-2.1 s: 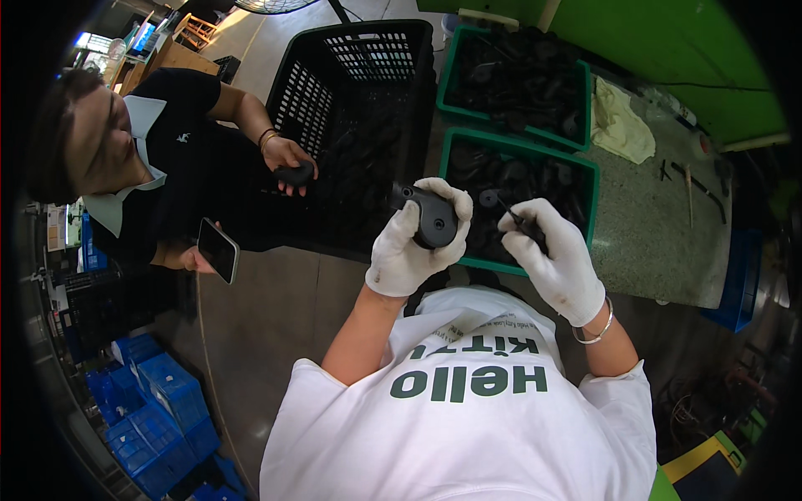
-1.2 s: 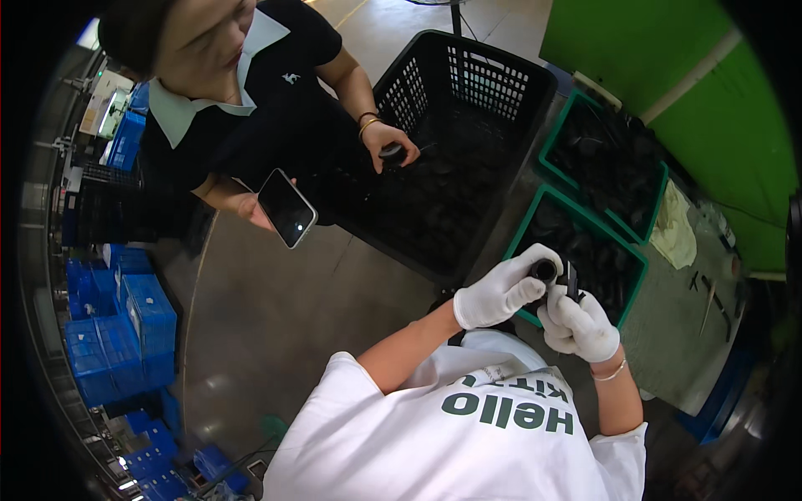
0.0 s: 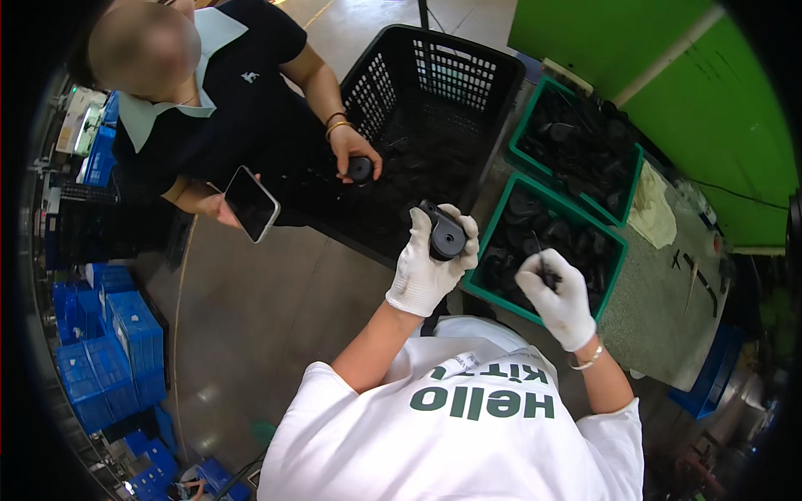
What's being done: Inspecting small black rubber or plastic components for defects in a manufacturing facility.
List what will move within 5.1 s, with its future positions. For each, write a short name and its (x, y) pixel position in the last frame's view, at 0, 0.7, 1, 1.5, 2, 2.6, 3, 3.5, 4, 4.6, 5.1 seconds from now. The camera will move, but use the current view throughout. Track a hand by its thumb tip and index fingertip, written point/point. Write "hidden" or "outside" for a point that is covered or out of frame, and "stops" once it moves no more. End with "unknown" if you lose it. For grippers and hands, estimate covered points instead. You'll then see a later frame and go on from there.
black plastic caster housing: (444, 234) (496, 261) (486, 254) (482, 249) (492, 258) (492, 249) (492, 248) (492, 249) (493, 248) (497, 252) (480, 246)
slim black trimming knives: (545, 268) (536, 245) (568, 257) (548, 261) (547, 258) (544, 250) (541, 249) (541, 249) (542, 248) (546, 253) (539, 257)
left hand: (407, 205)/(451, 214) (498, 265)/(489, 244) (466, 248)/(481, 248) (465, 244)/(473, 243) (484, 250)/(478, 257) (487, 247)/(480, 251) (484, 245)/(479, 251) (485, 247)/(478, 252) (486, 245)/(480, 251) (483, 245)/(480, 247) (450, 226)/(471, 231)
right hand: (518, 277)/(525, 273) (511, 250)/(510, 262) (549, 261)/(560, 249) (539, 283)/(560, 267) (540, 275)/(551, 254) (537, 267)/(547, 244) (532, 264)/(545, 245) (533, 267)/(546, 246) (530, 265)/(543, 246) (532, 270)/(546, 250) (539, 262)/(550, 255)

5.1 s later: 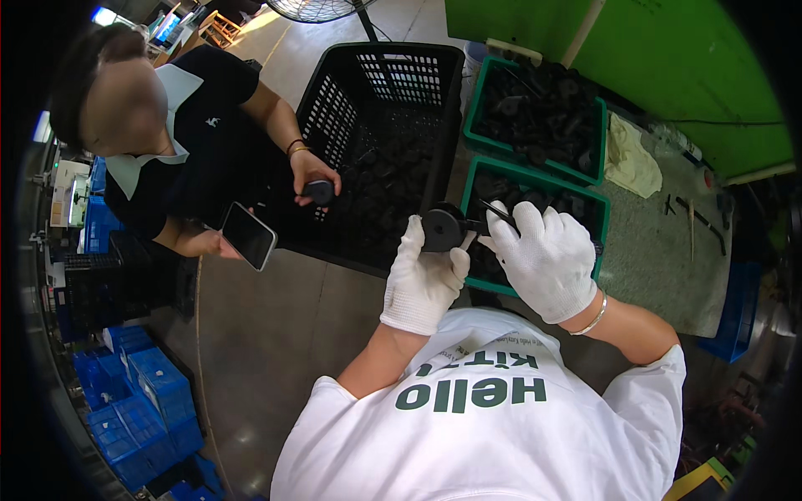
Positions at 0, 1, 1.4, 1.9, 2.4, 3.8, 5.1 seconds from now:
black plastic caster housing: (441, 228) (430, 253) (454, 245) (448, 247) (444, 246) (464, 251) (480, 244)
slim black trimming knives: (497, 224) (509, 235) (527, 225) (512, 230) (504, 228) (525, 251) (531, 245)
left hand: (408, 216)/(430, 216) (417, 253)/(434, 228) (448, 240)/(439, 227) (443, 251)/(436, 246) (437, 234)/(434, 242) (430, 221)/(443, 238) (469, 207)/(472, 223)
right hand: (499, 229)/(506, 219) (506, 244)/(499, 216) (522, 242)/(507, 211) (505, 248)/(490, 217) (499, 247)/(486, 216) (523, 245)/(539, 260) (529, 253)/(537, 248)

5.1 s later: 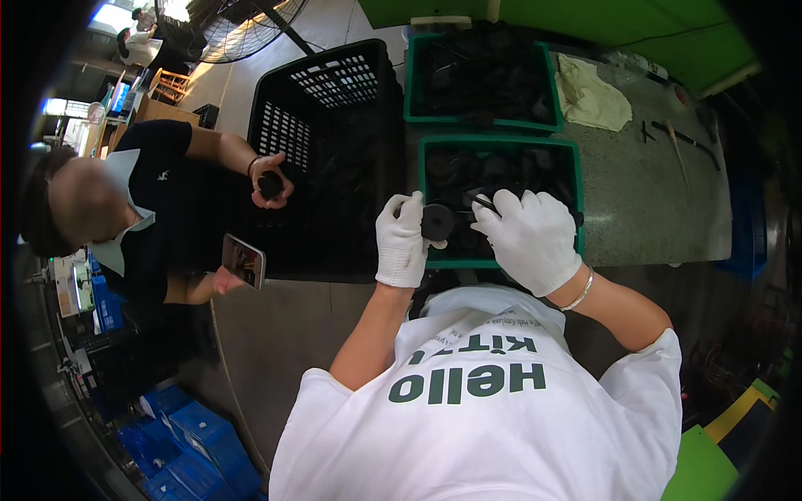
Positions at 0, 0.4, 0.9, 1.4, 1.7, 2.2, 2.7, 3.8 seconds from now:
black plastic caster housing: (436, 223) (438, 209) (438, 202) (462, 216) (463, 237) (465, 244) (472, 240) (421, 254)
slim black trimming knives: (485, 210) (490, 200) (477, 178) (524, 199) (546, 209) (547, 222) (545, 217) (498, 215)
left hand: (414, 189)/(422, 204) (421, 180)/(428, 196) (425, 174)/(436, 188) (432, 193)/(461, 198) (486, 256)/(476, 218) (486, 258)/(476, 221) (491, 257)/(479, 222) (438, 262)/(419, 233)
right hand: (485, 219)/(491, 213) (491, 216)/(496, 209) (495, 207)/(498, 203) (523, 203)/(531, 203) (529, 224)/(518, 194) (530, 234)/(519, 210) (525, 227)/(513, 203) (485, 222)/(488, 195)

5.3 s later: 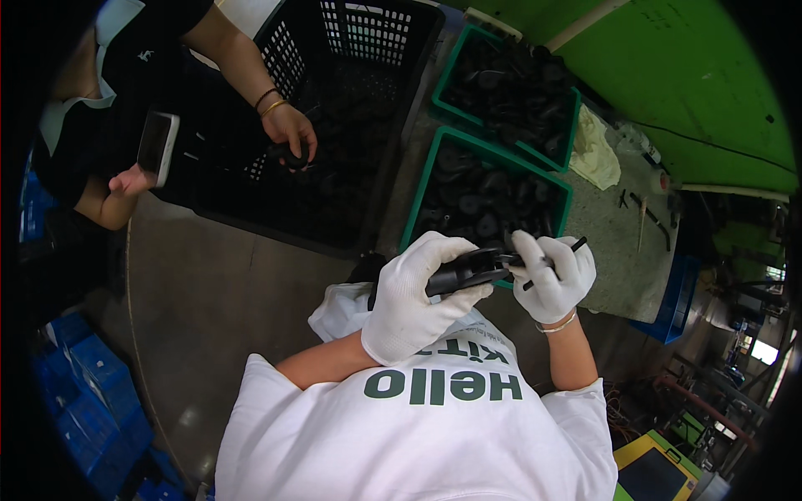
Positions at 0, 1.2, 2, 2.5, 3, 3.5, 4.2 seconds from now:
black plastic caster housing: (465, 271) (472, 288) (466, 281) (463, 270) (447, 234) (473, 262) (465, 283)
slim black trimming knives: (538, 261) (539, 268) (540, 262) (512, 249) (533, 222) (532, 249) (534, 267)
left hand: (485, 293)/(478, 258) (491, 303)/(482, 269) (485, 297)/(476, 264) (480, 288)/(460, 251) (443, 242)/(436, 234) (463, 283)/(458, 266) (453, 287)/(475, 259)
right hand: (524, 253)/(525, 232) (516, 277)/(516, 253) (516, 265)/(529, 237) (478, 260)/(480, 244) (519, 237)/(539, 211) (512, 258)/(527, 244) (507, 285)/(527, 256)

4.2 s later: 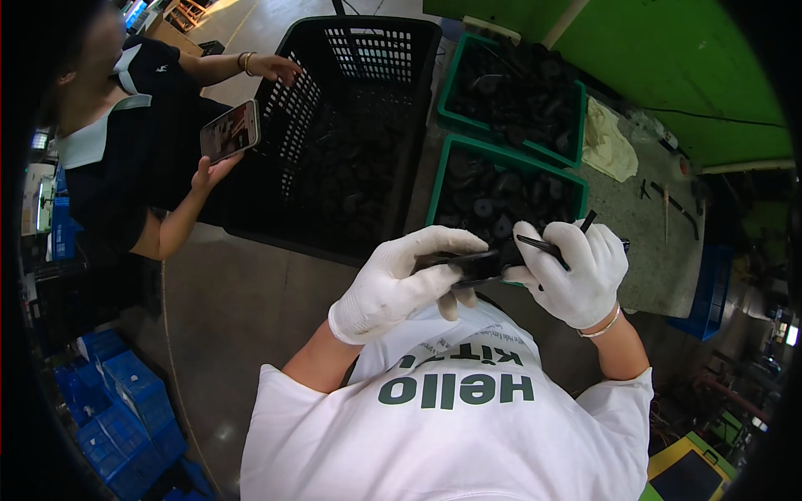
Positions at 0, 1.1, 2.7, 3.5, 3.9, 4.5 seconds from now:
black plastic caster housing: (466, 267) (479, 267) (458, 186) (478, 189) (480, 214) (476, 198)
slim black trimming knives: (536, 248) (548, 246) (540, 173) (562, 189) (561, 212) (561, 193)
left hand: (452, 269)/(476, 244) (460, 282)/(503, 245) (457, 189)/(489, 167) (475, 194)/(494, 163) (478, 217)/(497, 184) (470, 201)/(492, 169)
right hand: (512, 270)/(526, 236) (517, 270)/(530, 233) (510, 195)/(523, 153) (529, 217)/(535, 164) (530, 221)/(541, 180) (527, 211)/(540, 165)

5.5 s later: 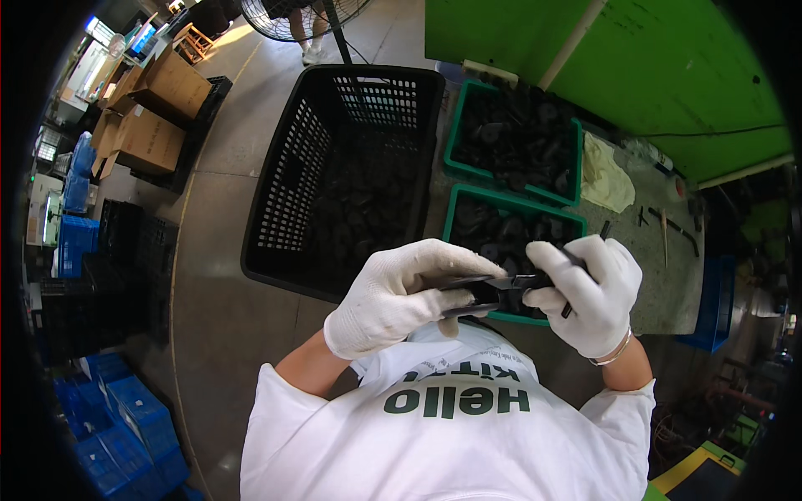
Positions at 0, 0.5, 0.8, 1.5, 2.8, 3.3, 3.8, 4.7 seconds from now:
black plastic caster housing: (469, 294) (463, 246) (446, 241) (464, 245) (473, 248) (488, 272) (475, 249) hidden
slim black trimming knives: (546, 276) (518, 239) (534, 227) (525, 243) (527, 234) (567, 187) (547, 247) (554, 274)
left hand: (467, 294)/(480, 268) (452, 258)/(438, 214) (429, 222)/(429, 214) (448, 218)/(458, 210) (457, 218)/(464, 226) (473, 233)/(486, 234) (457, 218)/(464, 214) (495, 258)/(487, 243)
right hand: (520, 302)/(537, 252) (487, 244)/(488, 242) (518, 241)/(528, 224) (536, 256)/(560, 245) (526, 256)/(551, 242) (553, 220)/(576, 214) (550, 253)/(574, 238) (551, 279)/(548, 278)

